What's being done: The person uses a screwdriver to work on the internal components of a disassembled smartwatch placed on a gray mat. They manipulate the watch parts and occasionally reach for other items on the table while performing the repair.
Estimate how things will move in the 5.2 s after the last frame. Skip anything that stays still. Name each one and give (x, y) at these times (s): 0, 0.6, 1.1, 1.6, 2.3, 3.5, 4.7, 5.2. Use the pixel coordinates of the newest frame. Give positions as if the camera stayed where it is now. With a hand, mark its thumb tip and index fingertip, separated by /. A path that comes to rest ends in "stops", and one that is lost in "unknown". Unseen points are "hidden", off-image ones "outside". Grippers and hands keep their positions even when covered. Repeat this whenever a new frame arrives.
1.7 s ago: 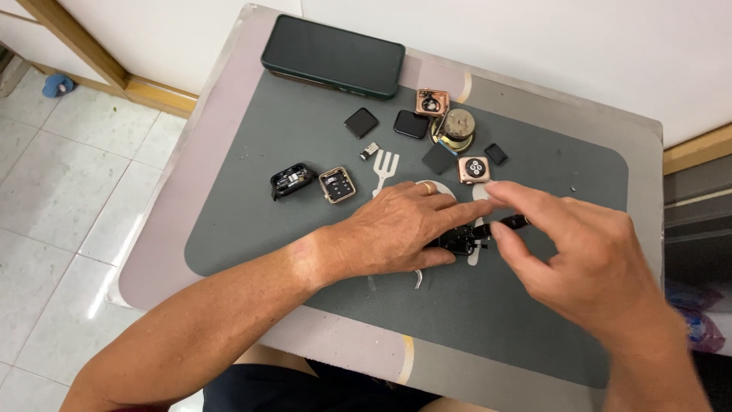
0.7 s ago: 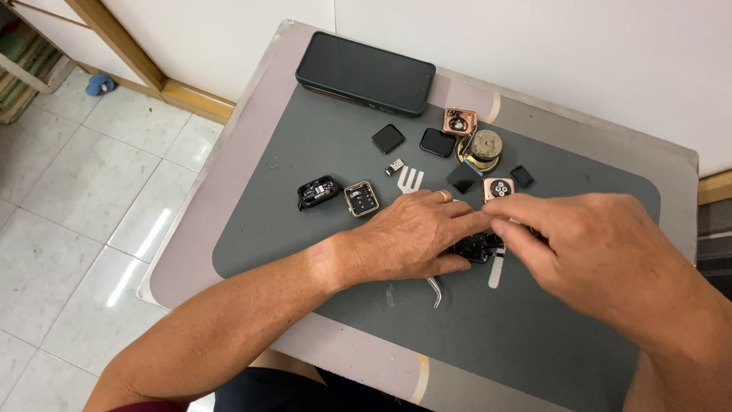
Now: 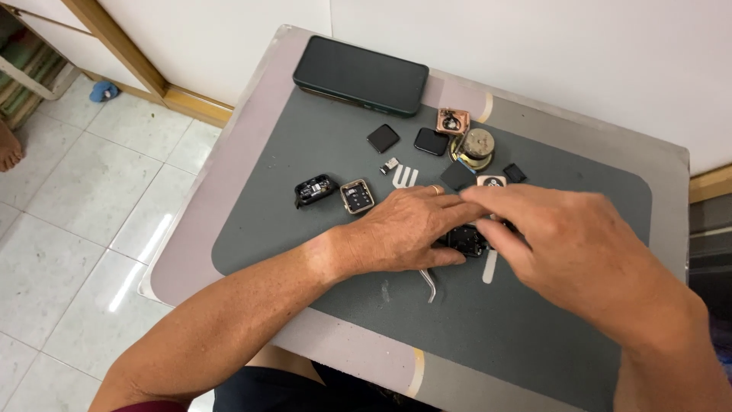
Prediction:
opened black smartwatch body: (464, 240) (461, 242) (463, 240) (461, 240) (462, 239) (463, 239) (408, 242) (401, 238)
left hand: (460, 259)/(479, 215) (458, 261)/(483, 212) (458, 260)/(485, 210) (456, 258)/(475, 216) (455, 259)/(492, 206) (456, 258)/(488, 207) (426, 255)/(425, 229) (403, 245)/(409, 224)
right hand: (487, 230)/(472, 205) (493, 239)/(472, 202) (498, 232)/(473, 202) (499, 247)/(460, 201) (500, 232)/(465, 180) (499, 234)/(471, 201) (492, 234)/(468, 200) (494, 239)/(471, 239)

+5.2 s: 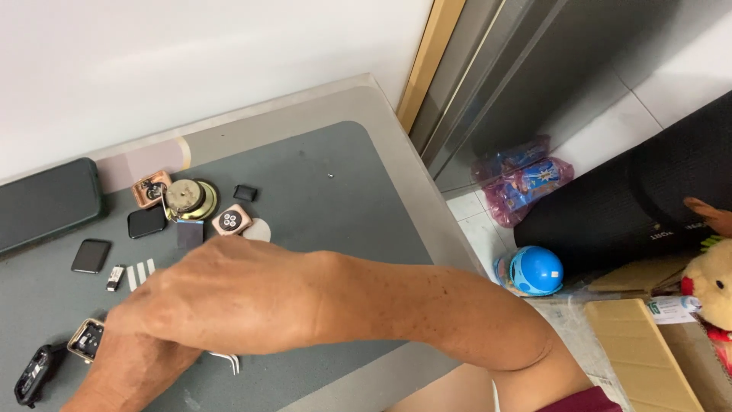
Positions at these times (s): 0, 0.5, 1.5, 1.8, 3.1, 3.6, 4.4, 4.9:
black precision screwdriver: hidden hidden (196, 288) (191, 282) (200, 284) (197, 280) (214, 268) (202, 283)
opened black smartwatch body: (195, 323) (193, 322) (217, 295) stops
left hand: (211, 322)/(200, 299) (218, 322)/(200, 297) (228, 317)/(210, 263) (235, 311)/(207, 253) (234, 311)/(214, 258) (236, 313)/(211, 256) (235, 313)/(205, 253) (230, 313)/(206, 259)
right hand: (203, 299)/(166, 326) (208, 290)/(183, 291) (208, 289)/(128, 278) (195, 289)/(126, 272) (201, 291)/(149, 277) (178, 290)/(158, 286) (194, 277)/(191, 273) (199, 295)/(149, 279)

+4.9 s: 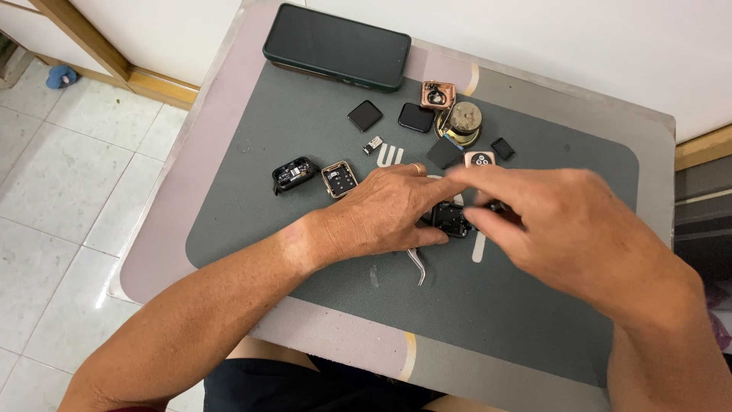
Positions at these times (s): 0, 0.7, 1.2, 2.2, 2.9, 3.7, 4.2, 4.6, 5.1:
black precision screwdriver: (496, 207) (512, 206) (515, 202) (498, 209) (487, 216) hidden hidden hidden (500, 202)
opened black smartwatch body: (451, 219) (448, 221) (450, 222) (449, 222) (449, 222) (430, 225) (400, 223) (400, 223) (440, 220)
left hand: (442, 239)/(473, 186) (441, 244)/(478, 175) (441, 243)/(483, 176) (440, 245)/(481, 181) (440, 244)/(462, 196) (441, 244)/(453, 212) (418, 234)/(419, 214) (416, 237)/(420, 213) (443, 244)/(465, 194)
right hand: (480, 214)/(457, 174) (493, 203)/(473, 193) (500, 193)/(478, 174) (497, 216)/(458, 164) (487, 221)/(435, 171) (480, 204)/(458, 183) (487, 203)/(479, 187) (489, 203)/(457, 163) (465, 184)/(468, 171)

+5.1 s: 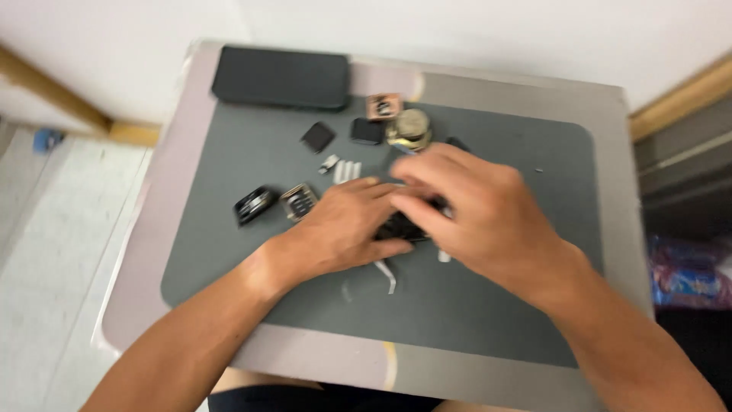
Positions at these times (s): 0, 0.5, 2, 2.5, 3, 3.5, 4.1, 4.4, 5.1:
black precision screwdriver: (437, 204) (506, 211) (454, 223) (455, 225) (450, 234) (449, 236) (447, 237) (454, 232) (452, 234)
opened black smartwatch body: (399, 225) (411, 226) (413, 229) (413, 230) (425, 247) stops
left hand: (407, 249)/(418, 197) (409, 249)/(425, 191) (414, 256)/(410, 215) (413, 257)/(411, 214) (425, 269)/(423, 232) (426, 268)/(447, 207) (426, 267)/(446, 210) (423, 265)/(451, 206) (426, 267)/(445, 208)
right hand: (403, 191)/(400, 178) (497, 172)/(508, 139) (448, 209)/(460, 185) (440, 214)/(445, 190) (455, 216)/(443, 195) (446, 223)/(442, 203) (449, 226)/(436, 208) (452, 220)/(442, 193) (452, 227)/(442, 190)

